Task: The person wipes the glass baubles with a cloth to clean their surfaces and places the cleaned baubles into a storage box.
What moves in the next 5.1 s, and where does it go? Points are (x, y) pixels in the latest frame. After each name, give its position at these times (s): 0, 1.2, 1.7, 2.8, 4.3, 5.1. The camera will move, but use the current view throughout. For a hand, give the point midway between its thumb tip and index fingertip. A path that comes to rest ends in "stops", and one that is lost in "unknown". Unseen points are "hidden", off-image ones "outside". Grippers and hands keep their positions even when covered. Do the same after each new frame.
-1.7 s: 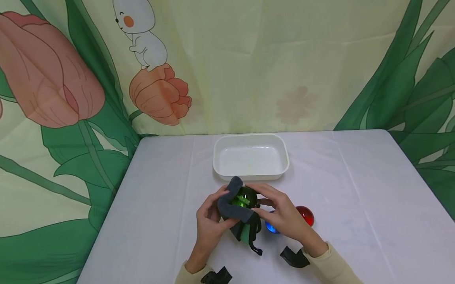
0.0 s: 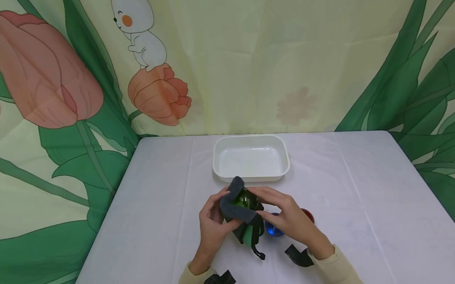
green glass bauble: (245, 200) (244, 197) (245, 198) (244, 200) (245, 198) (245, 176)
gray and green cloth: (240, 216) (239, 213) (240, 214) (239, 217) (239, 215) (231, 212)
left hand: (238, 205) (237, 202) (238, 204) (237, 208) (235, 205) (223, 207)
right hand: (254, 203) (255, 203) (254, 201) (254, 201) (252, 200) (248, 179)

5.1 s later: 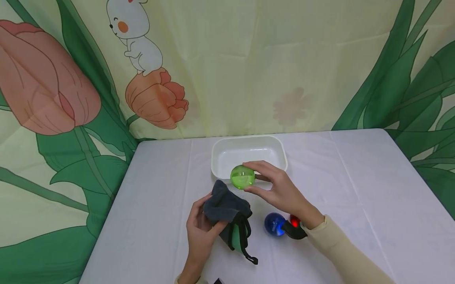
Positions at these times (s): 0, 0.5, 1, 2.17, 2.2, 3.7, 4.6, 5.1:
green glass bauble: (242, 177) (241, 166) (238, 163) (237, 166) (237, 166) (225, 171) stops
gray and green cloth: (230, 213) (226, 218) (223, 220) hidden hidden (224, 223) stops
right hand: (246, 180) (244, 167) (240, 163) (238, 166) (238, 166) (243, 157) (253, 188) (258, 211)

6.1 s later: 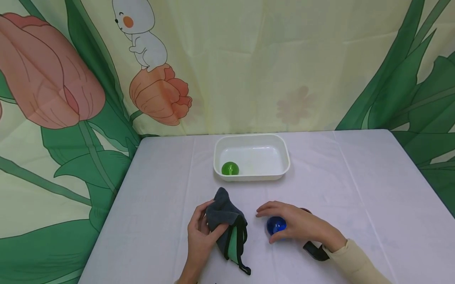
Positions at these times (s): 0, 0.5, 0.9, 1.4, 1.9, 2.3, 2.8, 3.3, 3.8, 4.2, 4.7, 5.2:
blue glass bauble: (277, 226) (276, 226) (276, 225) (276, 223) (274, 218) (271, 212) (266, 203) (262, 198) (258, 196) (258, 193) (250, 192) (251, 194)
gray and green cloth: (227, 220) (227, 220) (227, 220) (227, 220) (228, 219) (231, 216) (237, 212) (243, 212) (247, 211) (250, 210) (245, 208) (245, 209)
right hand: (265, 231) (268, 235) (269, 234) (270, 231) (267, 222) (264, 216) (259, 204) (257, 195) (253, 194) (253, 192) (256, 193) (258, 195)

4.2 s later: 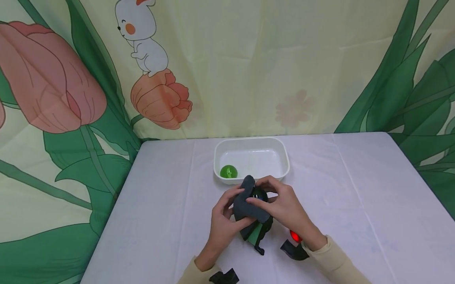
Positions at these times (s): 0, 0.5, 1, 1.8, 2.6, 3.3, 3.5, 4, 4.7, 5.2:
blue glass bauble: (258, 195) (251, 194) (252, 196) (252, 196) (249, 195) stops
left hand: (252, 204) (244, 200) (246, 201) (246, 201) (244, 200) (243, 198) stops

